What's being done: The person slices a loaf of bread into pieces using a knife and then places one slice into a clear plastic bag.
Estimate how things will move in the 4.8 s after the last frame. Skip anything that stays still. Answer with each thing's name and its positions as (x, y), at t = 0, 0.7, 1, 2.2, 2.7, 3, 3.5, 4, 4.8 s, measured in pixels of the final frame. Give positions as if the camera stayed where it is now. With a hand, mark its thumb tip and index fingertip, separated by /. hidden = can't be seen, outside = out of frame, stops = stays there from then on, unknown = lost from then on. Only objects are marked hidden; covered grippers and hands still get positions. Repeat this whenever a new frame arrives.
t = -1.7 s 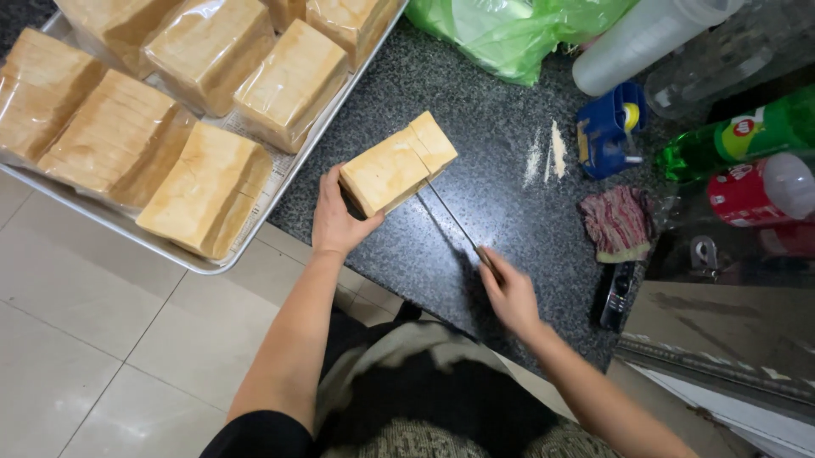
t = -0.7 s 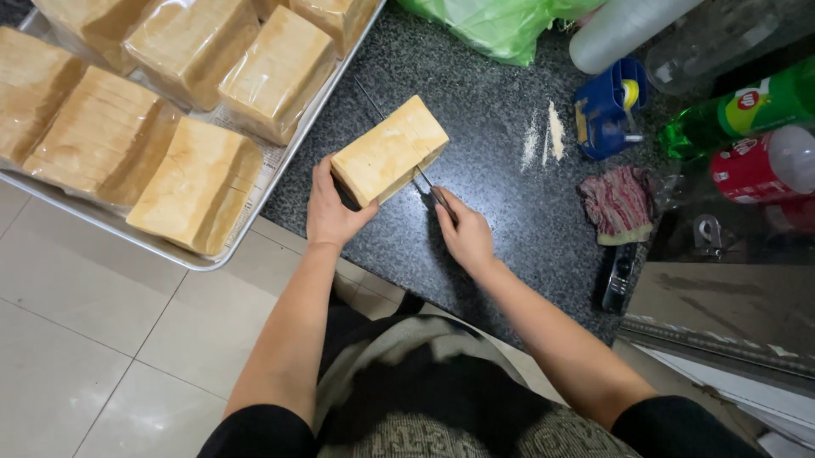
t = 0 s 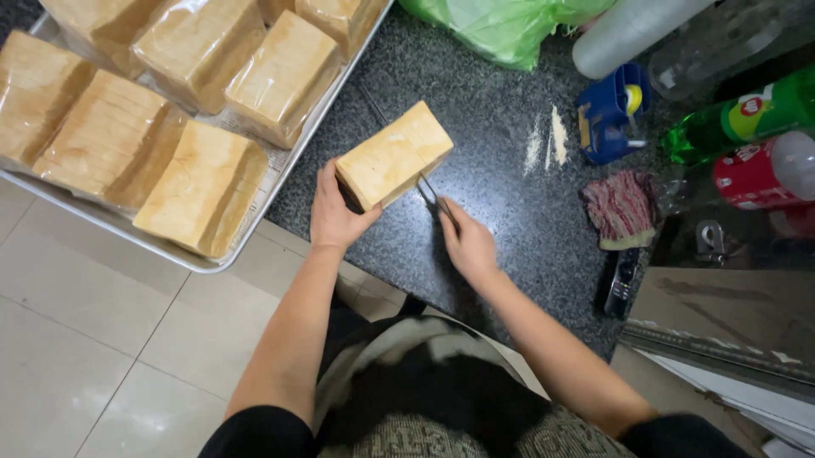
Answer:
long bread knife: (423, 178) (436, 201) (437, 201) (439, 191) (445, 207) (397, 138) (422, 179) (447, 218) (418, 174)
left hand: (377, 202)/(338, 157) (379, 205)/(338, 156) (380, 207)/(339, 155) (412, 189)/(380, 126) (408, 180)/(382, 122) (408, 180)/(382, 123) (404, 179)/(380, 123) (406, 181)/(382, 121) (404, 174)/(384, 119)
right hand: (443, 216)/(444, 198) (465, 256)/(466, 237) (469, 258)/(471, 240) (471, 256)/(474, 234) (477, 268)/(480, 248) (430, 198)/(434, 178) (456, 243)/(458, 224) (474, 278)/(477, 255) (438, 217)/(440, 197)

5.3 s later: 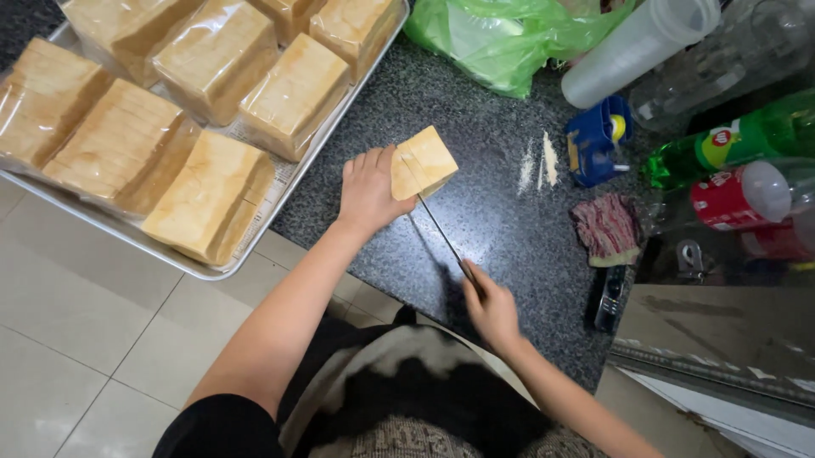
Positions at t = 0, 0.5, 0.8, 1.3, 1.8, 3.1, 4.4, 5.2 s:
long bread knife: (439, 229) (442, 244) (419, 198) (428, 218) (431, 232) (430, 236) (424, 209) (407, 189)
left hand: (410, 199)/(392, 146) (406, 208)/(384, 147) (386, 227)/(338, 172) (383, 229)/(338, 173) (382, 230)/(339, 176) (380, 229)/(339, 174) (406, 208)/(381, 151) (402, 205)/(379, 153)
right hand: (463, 281)/(465, 261) (468, 299)/(469, 278) (440, 243)/(442, 224) (457, 274)/(459, 256) (463, 296)/(465, 275) (461, 296)/(458, 274) (460, 277)/(463, 257) (443, 255)/(444, 233)

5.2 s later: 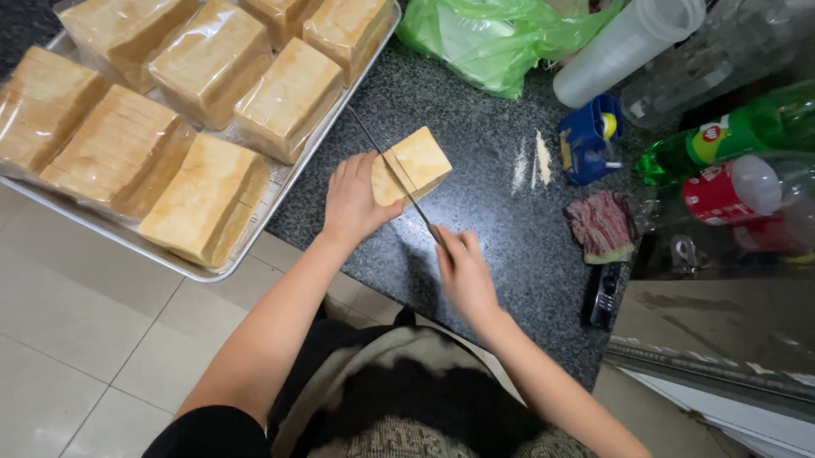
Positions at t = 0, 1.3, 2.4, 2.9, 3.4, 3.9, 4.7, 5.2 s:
long bread knife: (401, 186) (415, 211) (409, 201) (408, 203) (416, 216) (421, 228) (407, 206) (409, 211)
left hand: (397, 202)/(373, 152) (393, 204)/(360, 147) (382, 215)/(338, 168) (382, 216)/(341, 169) stops
right hand: (439, 250)/(439, 228) (444, 265)/(445, 247) (428, 240)/(430, 222) (429, 246)/(431, 228) (440, 264)/(441, 247) (451, 285)/(453, 268) (426, 248)/(421, 227) (426, 250)/(422, 230)

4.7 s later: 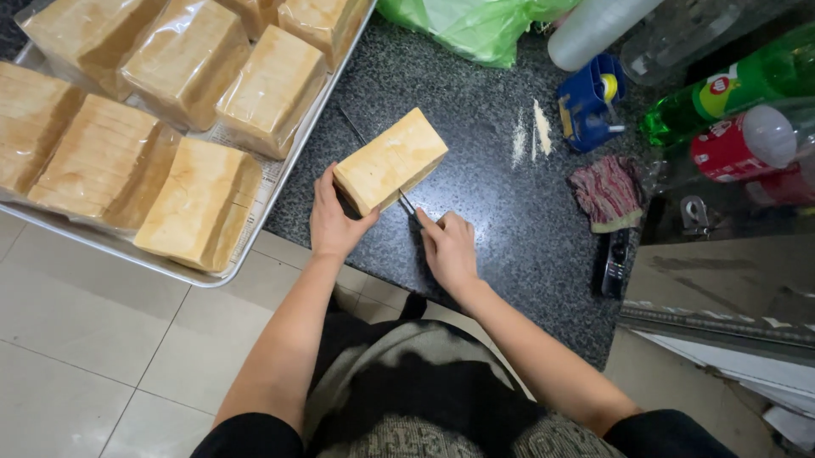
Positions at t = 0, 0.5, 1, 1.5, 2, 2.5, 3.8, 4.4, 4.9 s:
long bread knife: (401, 193) (404, 198) (406, 178) (415, 212) (404, 202) (395, 194) (424, 227) stops
left hand: (377, 209)/(332, 162) (378, 211)/(334, 164) (389, 209)/(341, 154) (385, 204)/(359, 146) (384, 204)/(352, 145) (384, 205)/(355, 148) (383, 211)/(339, 166) stops
right hand: (424, 235)/(418, 214) (425, 237)/(419, 217) (446, 255)/(447, 229) (459, 280)/(457, 255) (446, 269)/(442, 243) (430, 253)/(427, 227) (457, 279)/(455, 256) stops

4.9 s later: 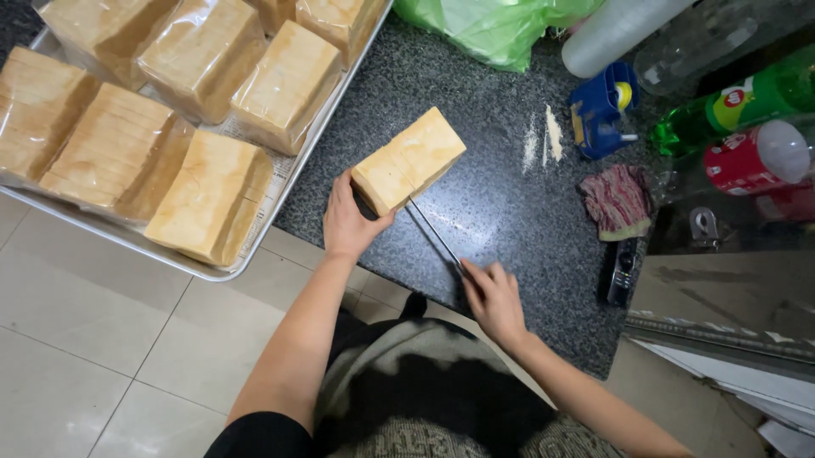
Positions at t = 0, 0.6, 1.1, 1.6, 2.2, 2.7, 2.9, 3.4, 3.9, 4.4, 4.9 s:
long bread knife: (429, 225) (427, 225) (411, 208) (411, 180) (408, 192) (431, 223) (391, 176) (415, 209) (425, 222) (428, 229) (428, 230)
left hand: (393, 210)/(352, 167) (393, 212)/(352, 168) (391, 212)/(350, 169) (403, 210)/(352, 150) (397, 203)/(366, 147) (398, 203)/(360, 148) (397, 202)/(362, 151) (394, 204)/(352, 155) (394, 207)/(353, 159) stops
right hand: (465, 284)/(464, 262) (464, 283)/(460, 260) (440, 253)/(437, 231) (451, 253)/(452, 228) (449, 254)/(447, 230) (470, 285)/(468, 261) (430, 237)/(429, 214) (451, 264)/(449, 240) (458, 274)/(457, 251) (461, 279)/(459, 258) (463, 285)/(461, 265)

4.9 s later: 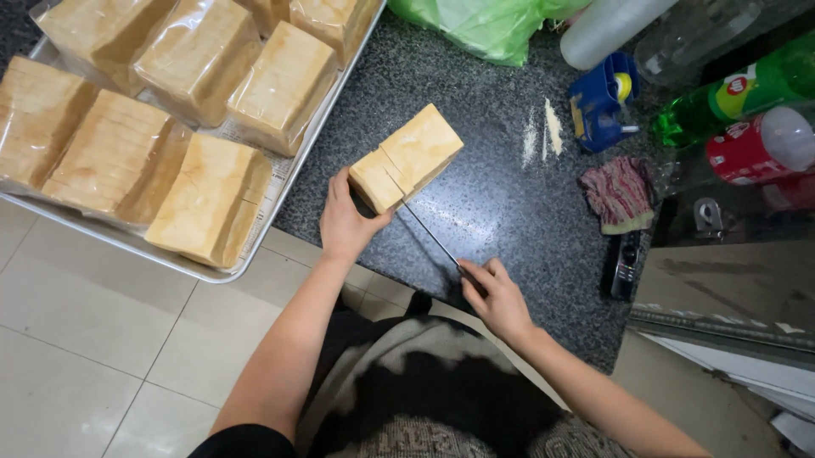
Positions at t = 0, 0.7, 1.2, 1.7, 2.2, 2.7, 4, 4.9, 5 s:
long bread knife: (427, 229) (402, 208) (408, 219) (401, 196) (409, 226) (423, 245) (392, 213) (443, 265) (465, 275)
left hand: (391, 209)/(351, 167) (390, 210)/(350, 169) (389, 214)/(351, 170) (366, 179)/(331, 172) (359, 172)/(335, 162) stops
right hand: (464, 284)/(461, 264) (432, 253)/(429, 235) (441, 269)/(437, 249) (442, 262)/(440, 239) (442, 278)/(440, 254) (455, 296)/(451, 272) (413, 244)/(409, 225) (487, 318)/(479, 297) (515, 323)/(506, 302)

